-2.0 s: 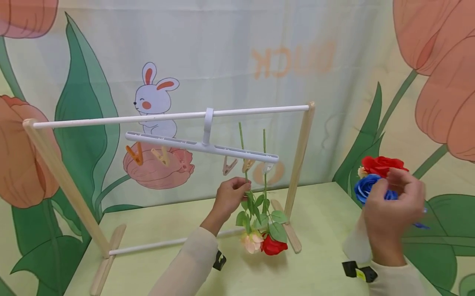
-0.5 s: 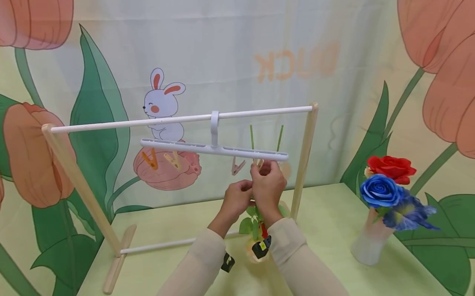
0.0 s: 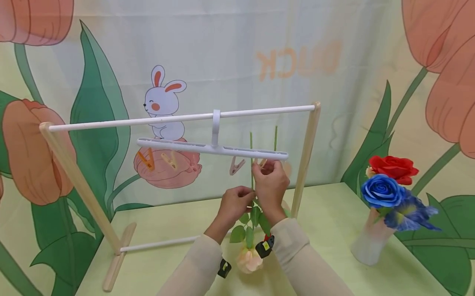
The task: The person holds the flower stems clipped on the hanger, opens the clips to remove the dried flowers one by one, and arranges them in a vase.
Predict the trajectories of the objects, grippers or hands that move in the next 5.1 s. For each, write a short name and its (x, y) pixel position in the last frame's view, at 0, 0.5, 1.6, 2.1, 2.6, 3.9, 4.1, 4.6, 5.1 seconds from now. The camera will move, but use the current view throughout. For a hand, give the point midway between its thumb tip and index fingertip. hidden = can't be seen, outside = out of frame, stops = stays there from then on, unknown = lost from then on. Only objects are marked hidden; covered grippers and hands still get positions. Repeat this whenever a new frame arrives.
peach rose with stem: (250, 232) (230, 230) (192, 225) (195, 212) (235, 166) (411, 136) (442, 136) (464, 138) (435, 157)
red rose with stem: (266, 224) (266, 224) (266, 224) (266, 224) (266, 224) (275, 218) stops
left hand: (254, 190) (242, 204) (236, 214) (240, 208) (254, 206) (276, 191) stops
right hand: (257, 161) (260, 161) (247, 206) (248, 210) (270, 192) (379, 177) (389, 176) (406, 173) (408, 180)

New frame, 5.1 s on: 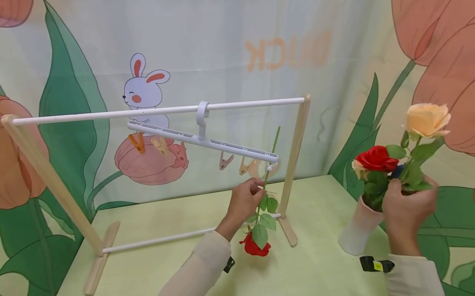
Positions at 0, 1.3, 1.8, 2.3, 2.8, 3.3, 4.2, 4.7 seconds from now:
peach rose with stem: (419, 150) (397, 180) stops
red rose with stem: (261, 215) (261, 218) (265, 218) (266, 218) (266, 218) (256, 223) (201, 215) (202, 207)
left hand: (263, 185) (264, 183) (266, 182) (265, 182) (266, 182) (260, 186) (242, 191) (241, 195)
right hand: (393, 172) (378, 169) (304, 166) (271, 158) (269, 156) (267, 155) (262, 173) (252, 196)

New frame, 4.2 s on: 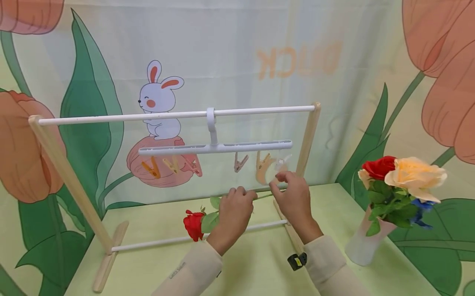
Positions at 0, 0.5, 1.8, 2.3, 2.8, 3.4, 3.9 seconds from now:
red rose with stem: (217, 217) (216, 209) (332, 145) (388, 138) (423, 128) (419, 155) (393, 187)
left hand: (251, 195) (250, 199) (297, 218) (334, 232) (359, 225) (364, 215) (363, 215)
right hand: (271, 178) (260, 200) (319, 178) (360, 176) (383, 168) (376, 181) (372, 192)

